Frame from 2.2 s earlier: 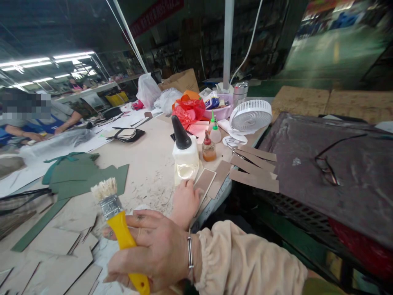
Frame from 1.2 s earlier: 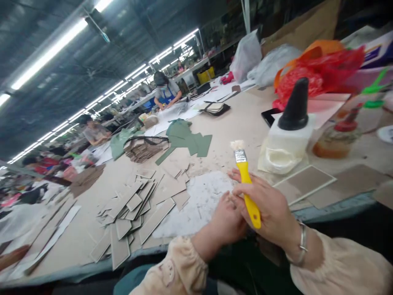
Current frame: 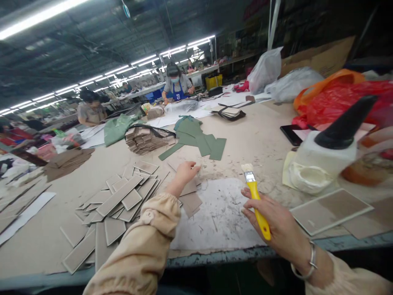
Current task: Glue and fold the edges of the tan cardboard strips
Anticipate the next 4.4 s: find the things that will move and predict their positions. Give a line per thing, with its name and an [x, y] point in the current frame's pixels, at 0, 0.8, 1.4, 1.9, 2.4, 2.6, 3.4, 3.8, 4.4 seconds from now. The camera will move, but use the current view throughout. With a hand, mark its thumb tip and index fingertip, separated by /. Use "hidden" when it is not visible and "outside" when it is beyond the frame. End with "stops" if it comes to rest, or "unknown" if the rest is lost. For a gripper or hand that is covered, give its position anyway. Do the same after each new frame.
yellow-handled glue brush: [256, 201] [249, 209] [243, 215] [220, 215] [225, 214] [243, 207] [228, 214] [220, 220] [264, 205]
green leather strip with pale underside: [217, 148] [220, 161] [219, 210] [216, 219] [217, 218] [222, 216] stops
left hand: [198, 167]/[195, 165] [209, 172]/[209, 171] [200, 241]/[205, 237] [196, 237]/[202, 240] [195, 237]/[201, 240] [195, 236]/[202, 240] [194, 240]/[201, 242] [195, 238]/[200, 242] [195, 236]/[201, 241]

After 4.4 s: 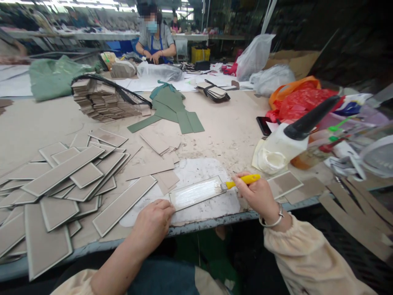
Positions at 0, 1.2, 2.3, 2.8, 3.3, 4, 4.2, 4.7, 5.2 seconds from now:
yellow-handled glue brush: [239, 182] [332, 205] [305, 201] [308, 201] [327, 207] [361, 217] [362, 219] [336, 216] [322, 209]
tan strip with pale-edged backing: [284, 184] [284, 184] [284, 183] [280, 181] [273, 183] stops
right hand: [235, 178]/[238, 191] [312, 215]/[315, 212] [301, 213]/[296, 207] [305, 213]/[298, 210] [315, 216]/[313, 214] [339, 221]/[340, 217] [338, 223]/[341, 220] [318, 223]/[322, 220] [307, 217]/[311, 214]

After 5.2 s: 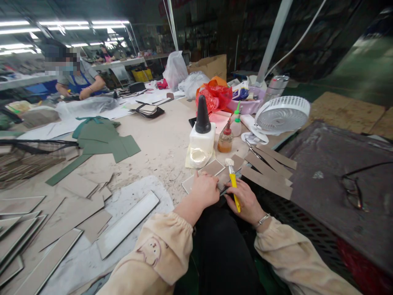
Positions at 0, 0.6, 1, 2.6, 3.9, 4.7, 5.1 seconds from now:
yellow-handled glue brush: [234, 184] [231, 177] [230, 182] [141, 187] [147, 191] stops
tan strip with pale-edged backing: [204, 175] [202, 175] [201, 176] [200, 182] stops
tan cardboard strip: [227, 174] [219, 175] [219, 178] [55, 255] [83, 237] [86, 237] [83, 236]
green leather strip with pale underside: [129, 224] [129, 224] [129, 224] [129, 224] [133, 234] [136, 231] [137, 229]
left hand: [215, 189]/[216, 187] [209, 184]/[209, 184] [214, 188]/[216, 185] [78, 249]/[80, 258] [90, 257]/[96, 256] [94, 259]/[102, 256] [93, 260]/[100, 261]
right hand: [228, 196]/[227, 193] [225, 189]/[223, 186] [228, 192]/[223, 191] [135, 208]/[139, 199] [138, 205]/[149, 190] stops

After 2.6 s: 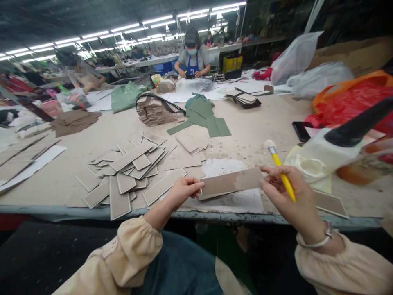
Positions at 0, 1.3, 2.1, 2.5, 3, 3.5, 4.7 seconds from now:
yellow-handled glue brush: [281, 170] [258, 173] [255, 174] [256, 172] [252, 172] stops
tan cardboard strip: [231, 183] [223, 184] [222, 185] [222, 183] [220, 184] stops
green leather strip with pale underside: [226, 195] [217, 197] [220, 196] [221, 196] [220, 196] [219, 196] [220, 193]
left hand: [205, 184]/[200, 190] [193, 193]/[195, 194] [196, 195]/[198, 197] stops
right hand: [261, 183]/[271, 177] [245, 180]/[256, 173] [242, 180]/[251, 174] [244, 178]/[254, 172] [240, 179]/[249, 173] [240, 179]/[248, 174] [244, 183]/[243, 176]

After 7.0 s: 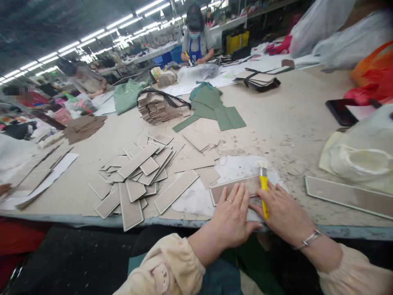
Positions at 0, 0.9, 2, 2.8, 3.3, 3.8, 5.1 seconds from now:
yellow-handled glue brush: [264, 188] [261, 186] outside outside outside outside outside
tan cardboard strip: [236, 189] [229, 188] [303, 214] outside outside stops
green leather strip with pale underside: [236, 192] [229, 191] [303, 216] outside outside stops
left hand: [266, 228]/[252, 192] [219, 196]/[215, 185] [228, 194]/[223, 189] [228, 201]/[225, 196] unknown
right hand: [252, 205]/[256, 197] [252, 204]/[257, 195] [389, 263]/[388, 261] outside outside outside outside

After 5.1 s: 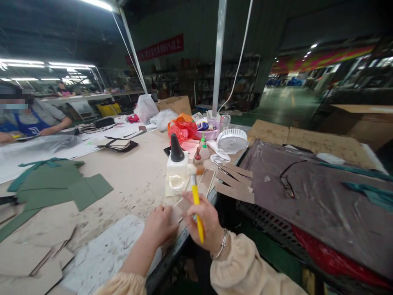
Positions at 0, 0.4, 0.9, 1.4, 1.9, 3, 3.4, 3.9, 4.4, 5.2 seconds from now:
yellow-handled glue brush: [196, 203] [232, 168] [229, 170] [205, 190] [175, 204] [109, 247] [116, 243] [130, 235] [126, 234] [125, 250]
green leather strip with pale underside: [83, 193] [83, 193] [83, 193] [83, 193] [83, 193] [83, 193] [83, 193] [86, 188] [93, 211] [113, 278]
left hand: [174, 220]/[171, 212] [169, 228]/[167, 217] [169, 230]/[166, 219] [221, 212]/[213, 201] [162, 270]/[166, 257] outside [72, 222]/[69, 219] [90, 200]/[81, 201] unknown
right hand: [189, 214]/[186, 214] [234, 175]/[229, 175] [231, 177]/[225, 175] [207, 210]/[203, 206] [170, 221]/[163, 220] [101, 273]/[101, 260] [112, 260]/[103, 259] [127, 251]/[115, 254] [119, 249]/[113, 245] [119, 248]/[123, 250]

